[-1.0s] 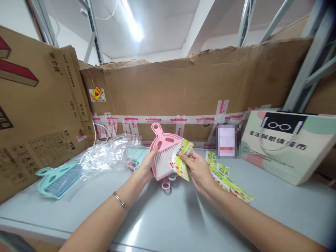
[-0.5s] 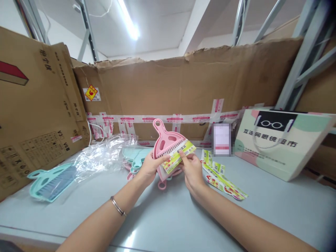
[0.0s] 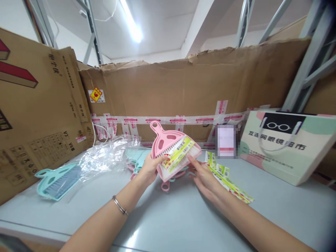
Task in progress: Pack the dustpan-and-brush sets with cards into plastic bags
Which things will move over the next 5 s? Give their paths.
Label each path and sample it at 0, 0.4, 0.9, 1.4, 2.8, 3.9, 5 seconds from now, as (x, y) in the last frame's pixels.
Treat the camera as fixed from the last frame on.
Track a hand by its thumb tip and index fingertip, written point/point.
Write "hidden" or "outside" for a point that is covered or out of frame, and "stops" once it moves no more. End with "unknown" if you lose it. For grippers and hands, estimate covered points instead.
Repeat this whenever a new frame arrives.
pink dustpan and brush set: (171, 150) (178, 155) (170, 169) (177, 159) (177, 156) (175, 156) (175, 146)
yellow-green label card: (177, 154) (185, 158) (176, 166) (183, 160) (180, 165) (176, 159) (175, 148)
clear plastic bag: hidden (114, 149) (136, 144) (164, 141) (171, 144) (174, 154) (175, 147)
left hand: (171, 157)/(168, 150) (141, 144)/(139, 143) (134, 145)/(136, 147) (163, 157)/(164, 160) (175, 167)/(170, 155) (167, 163)/(168, 157) (166, 162)/(166, 147)
right hand: (186, 155)/(189, 159) (185, 159)/(186, 155) (178, 166)/(178, 164) (182, 162)/(183, 159) (192, 152)/(190, 153) (189, 159)/(186, 159) (191, 154)/(193, 159)

